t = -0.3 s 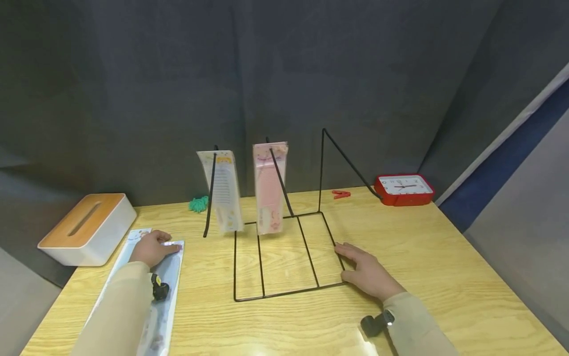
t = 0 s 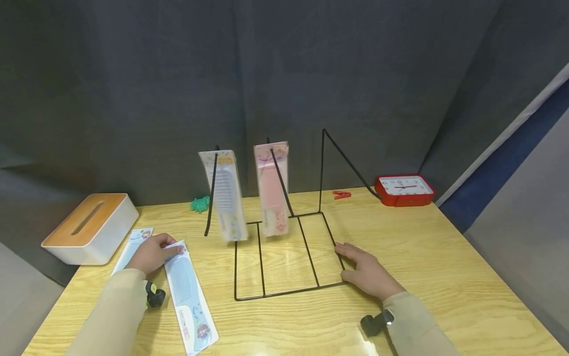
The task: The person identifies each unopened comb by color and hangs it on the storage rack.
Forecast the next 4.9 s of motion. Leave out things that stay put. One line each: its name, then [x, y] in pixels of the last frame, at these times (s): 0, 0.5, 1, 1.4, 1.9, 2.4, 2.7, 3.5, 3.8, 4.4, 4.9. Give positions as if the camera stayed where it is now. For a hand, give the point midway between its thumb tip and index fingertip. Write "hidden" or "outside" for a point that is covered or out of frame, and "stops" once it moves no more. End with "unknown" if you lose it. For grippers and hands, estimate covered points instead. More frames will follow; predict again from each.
blue comb in clear packaging: [188, 294] [197, 302] [212, 294] [212, 279] [216, 270] [220, 268] [224, 224] [229, 199] [226, 195] stops
blue comb in clear packaging: [123, 263] [123, 263] [123, 263] [123, 263] [123, 263] [123, 263] [123, 263] [123, 263] [123, 263] [123, 263] [147, 276]
left hand: [192, 247] [201, 243] [207, 260] [216, 226] [218, 230] [219, 210] [220, 183] [215, 155] [200, 171] [152, 224] [152, 241]

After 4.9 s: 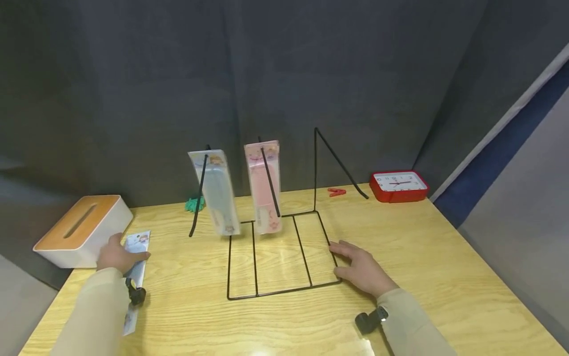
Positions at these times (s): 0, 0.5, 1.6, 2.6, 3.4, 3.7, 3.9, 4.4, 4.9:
blue comb in clear packaging: [132, 278] [143, 280] [189, 304] [212, 274] [217, 202] [219, 198] stops
left hand: [147, 243] [158, 234] [199, 255] [213, 238] [217, 177] [218, 179] [218, 183] [217, 197] [218, 213]

